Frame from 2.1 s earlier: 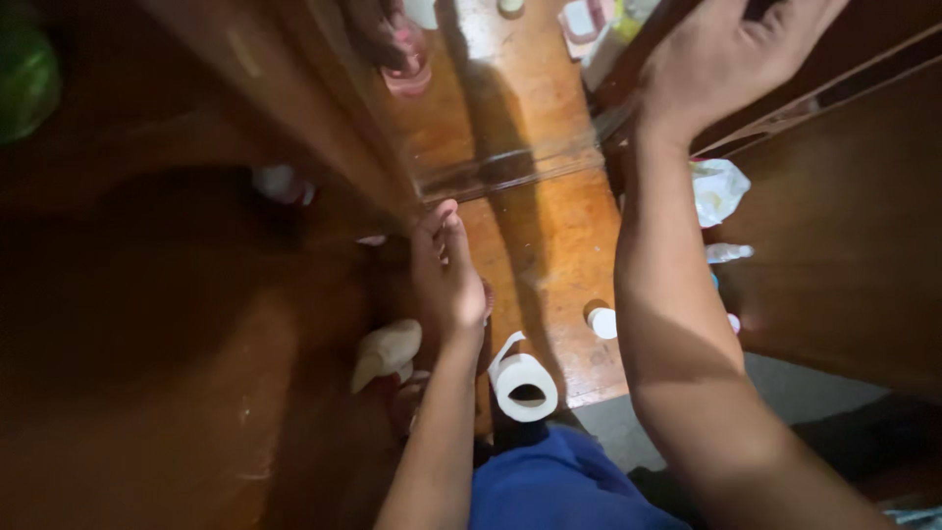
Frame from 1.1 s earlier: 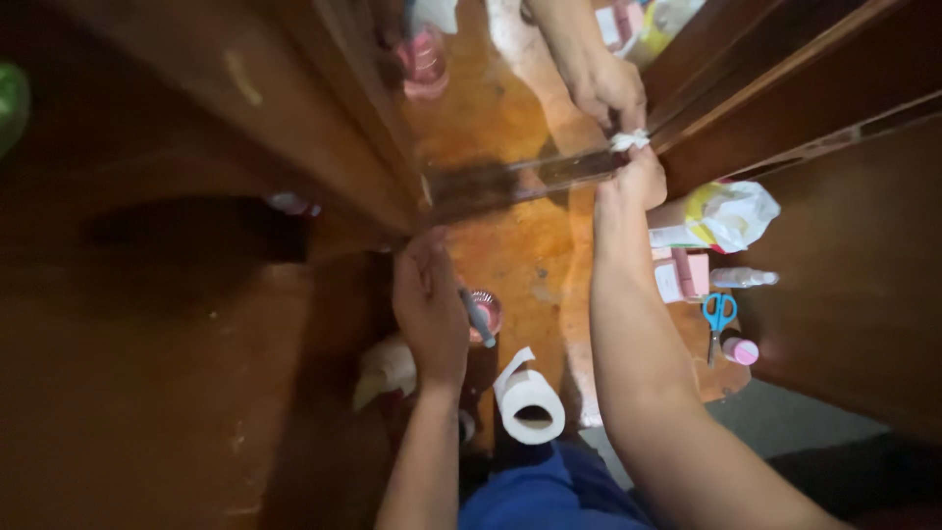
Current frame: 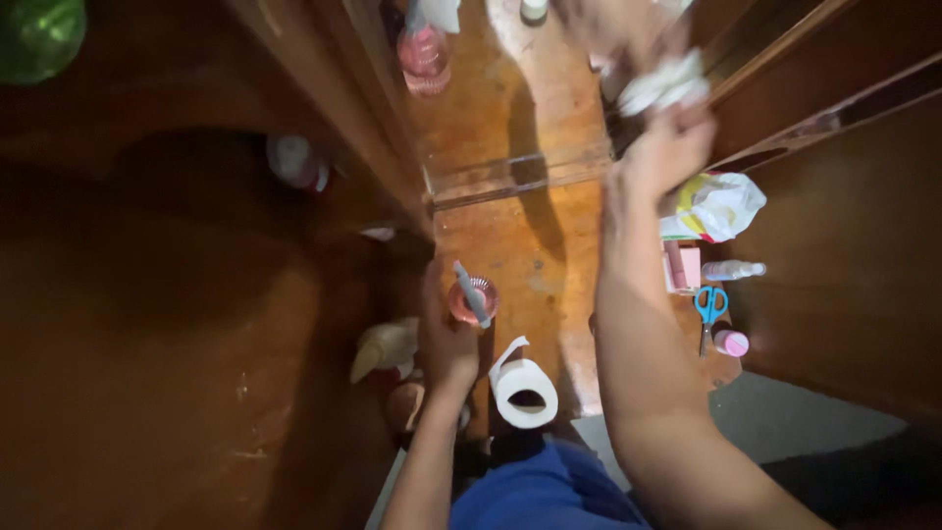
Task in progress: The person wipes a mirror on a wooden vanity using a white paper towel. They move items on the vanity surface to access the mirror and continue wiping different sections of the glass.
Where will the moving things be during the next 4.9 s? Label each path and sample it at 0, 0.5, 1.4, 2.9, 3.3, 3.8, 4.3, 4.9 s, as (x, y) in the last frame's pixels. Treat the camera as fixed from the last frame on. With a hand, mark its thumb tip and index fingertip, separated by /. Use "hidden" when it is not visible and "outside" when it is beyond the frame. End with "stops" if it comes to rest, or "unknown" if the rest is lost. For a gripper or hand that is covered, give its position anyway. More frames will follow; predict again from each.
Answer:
crumpled white paper towel: (671, 93) (595, 110) (433, 194) (574, 166) (632, 126) (589, 148) (658, 120) (608, 135)
pink spray bottle with grey trigger: (473, 299) (472, 307) (421, 316) (441, 323) (453, 327) (471, 334) (470, 333) (461, 333)
left hand: (473, 306)/(437, 265) (494, 309)/(453, 265) (471, 311)/(431, 280) (478, 319)/(440, 280) (489, 318)/(450, 275) (498, 311)/(464, 280) stops
right hand: (676, 89)/(693, 86) (599, 121)/(604, 114) (455, 194)/(450, 188) (595, 173)/(589, 162) (621, 124)/(633, 115) (577, 149)/(591, 151) (646, 119)/(652, 124) (588, 136)/(598, 139)

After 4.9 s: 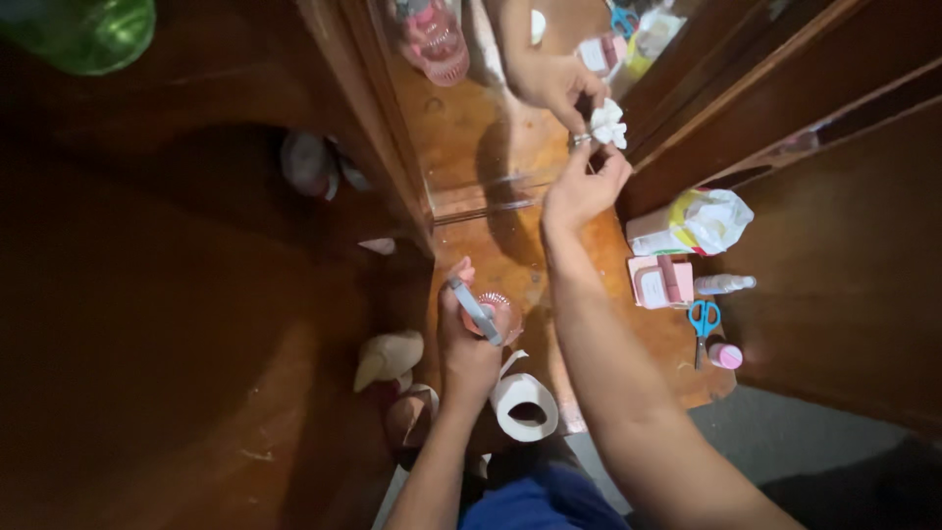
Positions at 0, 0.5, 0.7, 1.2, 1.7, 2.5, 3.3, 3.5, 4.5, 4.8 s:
crumpled white paper towel: (609, 134) (491, 176) (503, 203) (523, 219) (535, 196) (444, 213) (430, 196) (478, 33) (463, 204) (525, 109)
pink spray bottle with grey trigger: (484, 314) (487, 314) (481, 312) (488, 313) (481, 285) (471, 322) (450, 333) (452, 342) (457, 335) (457, 335)
left hand: (500, 305)/(469, 269) (497, 305)/(463, 269) (491, 307)/(455, 269) (496, 310)/(459, 276) (493, 277)/(470, 261) (482, 313)/(449, 289) (469, 332)/(429, 307) (473, 351)/(429, 316) (435, 367)/(383, 324) (429, 352)/(374, 308)
right hand: (586, 138)/(596, 142) (511, 187)/(501, 174) (535, 117)/(539, 107) (525, 225)/(523, 227) (545, 200)/(545, 182) (472, 226)/(457, 210) (465, 204)/(462, 200) (483, 138)/(478, 123) (506, 226)/(492, 211) (534, 137)/(530, 124)

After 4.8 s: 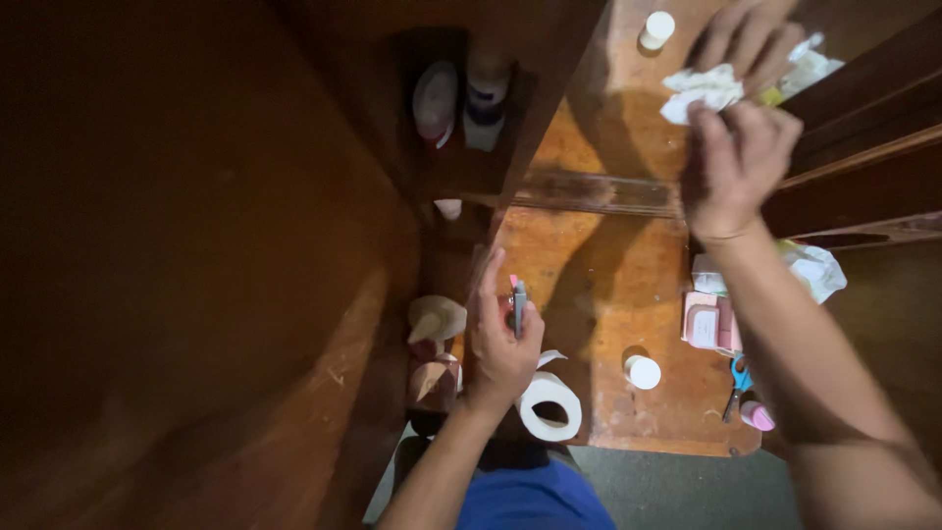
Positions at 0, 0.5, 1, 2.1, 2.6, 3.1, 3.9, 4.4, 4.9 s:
crumpled white paper towel: (698, 103) (693, 124) (635, 189) (708, 184) (812, 147) outside outside outside outside
left hand: (528, 304)/(496, 247) (535, 295)/(505, 240) (548, 282)/(513, 228) (562, 276)/(533, 222) (570, 289)/(545, 223) (605, 276)/(593, 202) (616, 288)/(596, 217) (622, 214)/(585, 144) (622, 183)/(570, 109)
right hand: (677, 137)/(681, 123) (698, 153)/(698, 129) (650, 200)/(649, 191) (706, 181)/(709, 184) (813, 138)/(843, 132) outside outside outside outside

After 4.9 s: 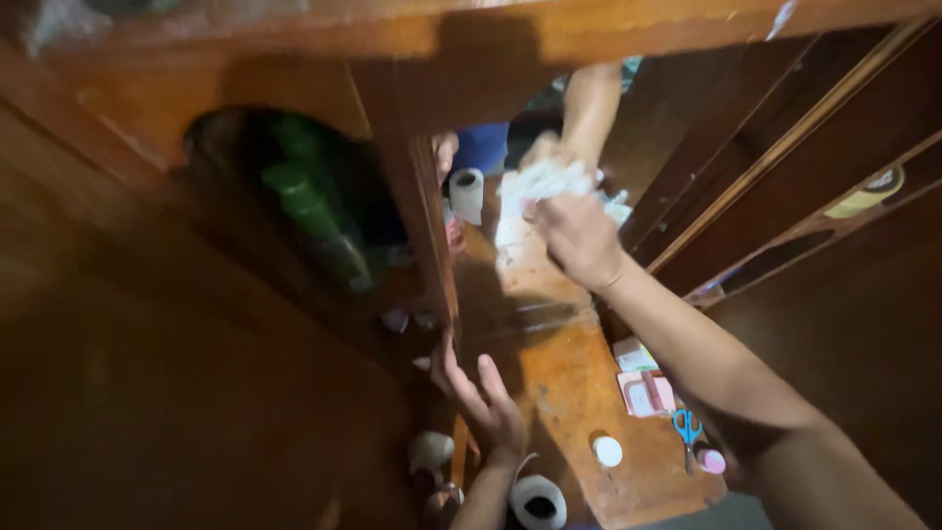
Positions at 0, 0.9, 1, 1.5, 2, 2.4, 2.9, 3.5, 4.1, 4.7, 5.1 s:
crumpled white paper towel: (542, 196) (475, 191) (473, 201) (472, 245) (481, 105) (514, 91) (546, 77) (506, 201) (476, 294) (467, 324) (509, 135)
left hand: (482, 360)/(449, 334) (478, 359)/(444, 331) (484, 361)/(448, 332) (480, 362)/(468, 335) (489, 365)/(476, 340) (484, 378)/(471, 350) (494, 366)/(483, 338) (497, 365)/(486, 337) (464, 380)/(455, 349) (459, 385)/(455, 358) (463, 378)/(462, 354)
right hand: (550, 206)/(535, 186) (473, 221)/(467, 216) (478, 216)/(474, 209) (477, 277)/(460, 254) (447, 144)/(429, 123) (509, 200)/(488, 188) (554, 148)/(527, 119) (758, 36)/outside (495, 309)/(479, 297) (483, 339)/(470, 327) (511, 233)/(504, 202)

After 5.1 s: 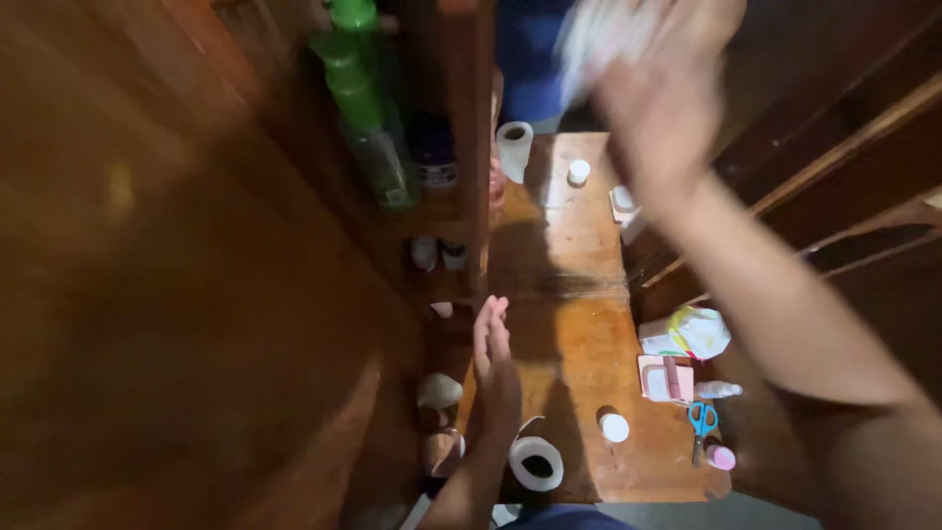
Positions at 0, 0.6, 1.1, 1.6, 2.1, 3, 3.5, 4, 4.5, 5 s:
crumpled white paper towel: (603, 44) (548, 240) (603, 191) (746, 50) (706, 103) (644, 186) (645, 89) (646, 175) (647, 228) (648, 264)
left hand: (492, 320)/(493, 296) (490, 316)/(495, 293) (503, 301)/(510, 279) (529, 288)/(532, 265) (550, 285)/(552, 261) (529, 300)/(532, 273) (536, 302)/(544, 277) (543, 302)/(547, 277) (537, 306)/(541, 284) (528, 315)/(534, 293)
right hand: (578, 168)/(579, 129) (592, 192)/(571, 181) (606, 203)/(599, 186) (739, 81)/(767, 48) outside (653, 182)/(645, 167) (647, 112)/(659, 50) outside (896, 28)/outside (646, 256)/(658, 265)

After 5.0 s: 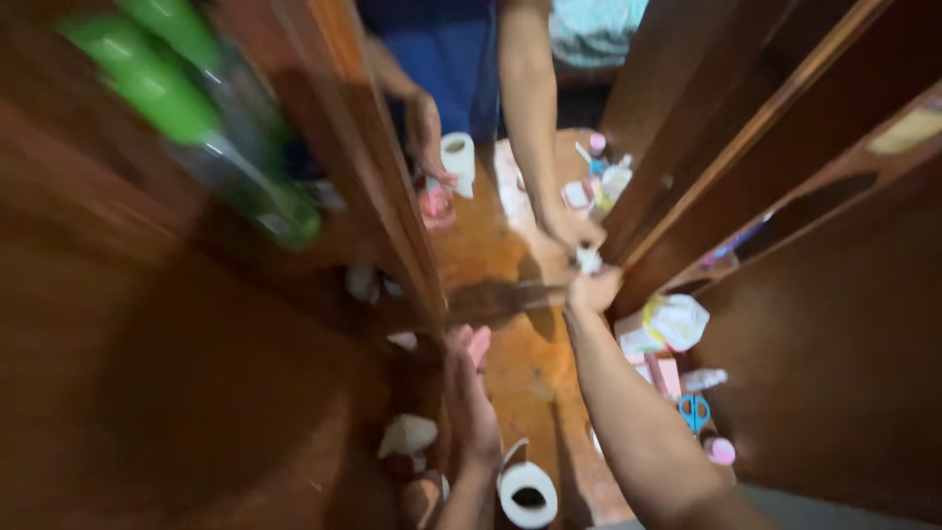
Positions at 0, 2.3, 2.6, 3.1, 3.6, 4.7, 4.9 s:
crumpled white paper towel: (590, 265) (399, 208) (433, 196) (449, 329) hidden (429, 316) (433, 336)
left hand: (461, 356)/(469, 328) (423, 459)/(438, 424) (427, 481)/(435, 445) (417, 492)/(429, 455) (428, 487)/(444, 450) (391, 519)/(410, 457) (385, 518)/(407, 456)
right hand: (587, 257)/(600, 264) (419, 231)/(406, 215) (446, 251)/(437, 243) (460, 349)/(457, 337) unknown

